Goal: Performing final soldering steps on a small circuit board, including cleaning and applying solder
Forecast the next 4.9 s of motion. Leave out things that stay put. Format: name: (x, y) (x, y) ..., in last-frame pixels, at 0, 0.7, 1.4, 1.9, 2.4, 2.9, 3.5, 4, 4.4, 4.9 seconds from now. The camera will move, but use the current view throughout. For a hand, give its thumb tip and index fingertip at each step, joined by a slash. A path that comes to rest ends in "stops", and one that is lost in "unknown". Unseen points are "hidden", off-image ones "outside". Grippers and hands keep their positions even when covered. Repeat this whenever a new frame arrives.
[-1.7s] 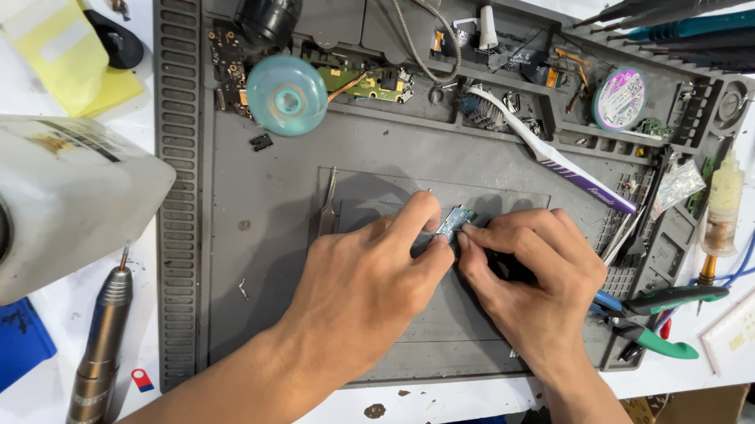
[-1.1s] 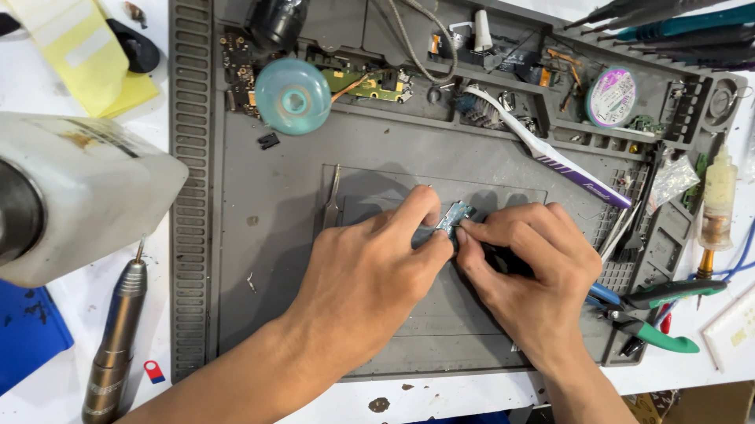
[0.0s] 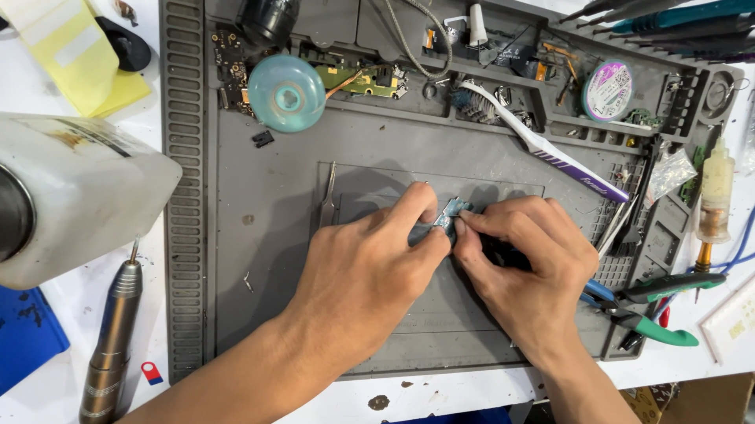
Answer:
left hand: (387, 249)/(414, 250) (398, 241)/(413, 249) (398, 241)/(415, 249) (399, 240)/(419, 245) (396, 239)/(413, 250) (406, 223)/(413, 250) (405, 222)/(410, 253) (405, 223)/(410, 254) (403, 224)/(410, 251) (394, 243)/(411, 252)

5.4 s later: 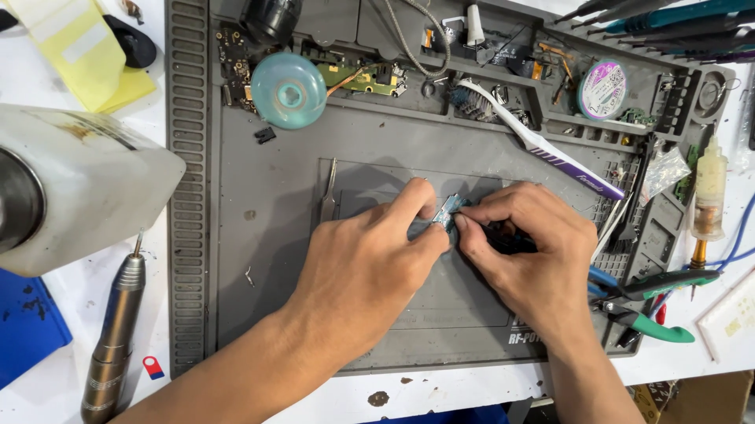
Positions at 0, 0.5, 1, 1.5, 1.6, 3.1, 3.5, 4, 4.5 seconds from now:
blue utility knife: (518, 243) (554, 238) (544, 229) (542, 224) (544, 223) (541, 227) (546, 219) (543, 215) (538, 226)
left hand: (389, 243)/(410, 250) (386, 237)/(432, 230) (391, 233)/(414, 223) (396, 233)/(412, 227) (397, 232)/(411, 227) (395, 220)/(404, 230) (396, 226)/(409, 233) (412, 223)/(410, 235) (394, 227)/(406, 232)
right hand: (461, 211)/(467, 221) (488, 223)/(487, 224) (467, 214)/(476, 213) (474, 207)/(464, 216) (475, 207)/(462, 215) (473, 211)/(462, 211) stops

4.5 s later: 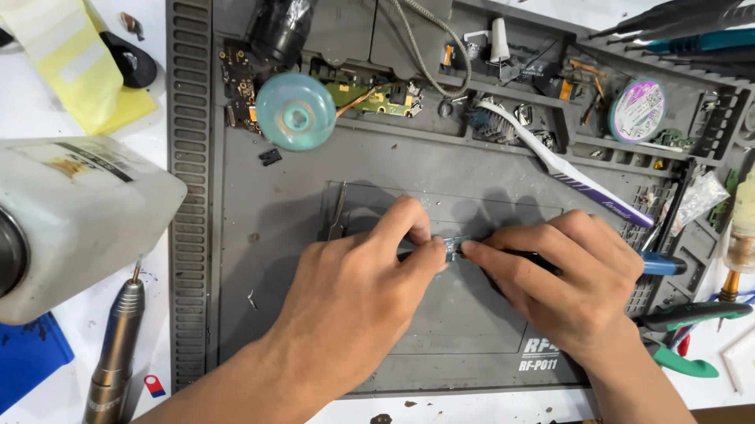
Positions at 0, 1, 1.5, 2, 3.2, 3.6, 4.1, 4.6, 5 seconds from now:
small blue circuit board: (449, 249) (449, 244) (449, 245) (448, 247) (445, 274) (496, 316) (534, 311) (511, 292) (517, 276)
blue utility knife: (554, 257) (558, 255) (561, 248) (576, 248) (656, 256) stops
left hand: (400, 255)/(413, 264) (381, 269)/(410, 264) (385, 267)/(406, 265) (393, 263)/(407, 270) (464, 297)/(451, 270) (508, 313)/(496, 308) (513, 324)/(514, 306) (495, 294)/(503, 299) (497, 282)/(498, 292)
right hand: (481, 242)/(471, 249) (485, 248)/(466, 250) (488, 253)/(462, 247) (492, 250)/(471, 245) (621, 370)/(605, 351) (484, 354)/(515, 308) (577, 315)/(547, 295) (538, 312)/(525, 305) (592, 261)/(546, 259)

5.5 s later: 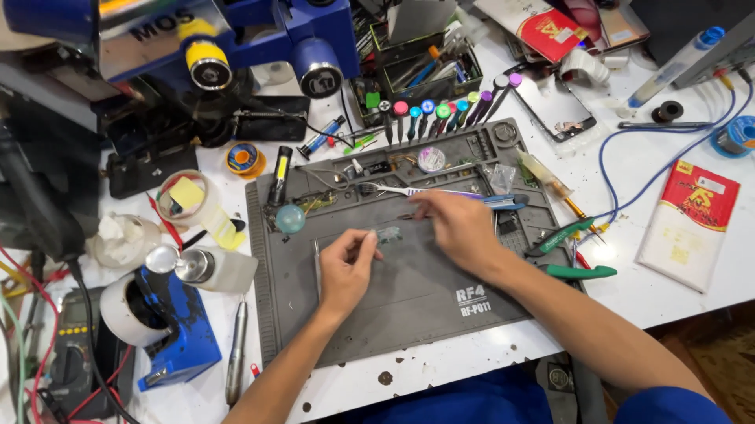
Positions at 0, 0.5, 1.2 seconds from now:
small blue circuit board: (386, 236) (391, 236) (375, 266)
left hand: (374, 236)/(383, 243) (375, 236)/(382, 245) (351, 238)/(364, 203)
right hand: (435, 202)/(412, 200) (503, 214)/(492, 220) (384, 223)/(390, 172)

